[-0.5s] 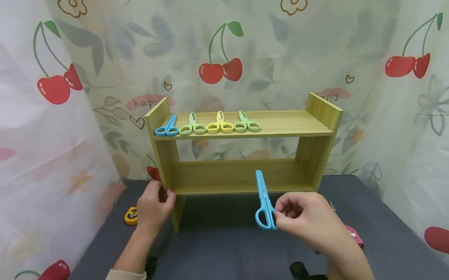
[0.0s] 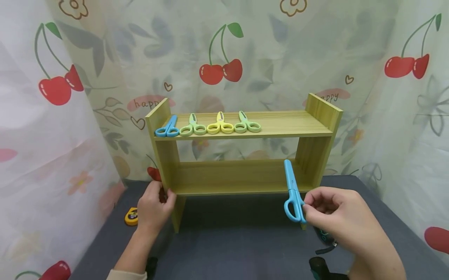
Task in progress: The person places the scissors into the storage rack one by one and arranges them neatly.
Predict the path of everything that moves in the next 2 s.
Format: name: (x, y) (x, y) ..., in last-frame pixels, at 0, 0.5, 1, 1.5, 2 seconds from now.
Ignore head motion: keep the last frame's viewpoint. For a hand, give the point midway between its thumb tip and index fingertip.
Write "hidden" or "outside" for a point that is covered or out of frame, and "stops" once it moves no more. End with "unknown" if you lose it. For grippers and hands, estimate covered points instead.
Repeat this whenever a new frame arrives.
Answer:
blue scissors: (293, 195) (313, 161) (299, 124) (276, 118) (270, 123)
right hand: (300, 206) (320, 172) (306, 136) (286, 125) (281, 127)

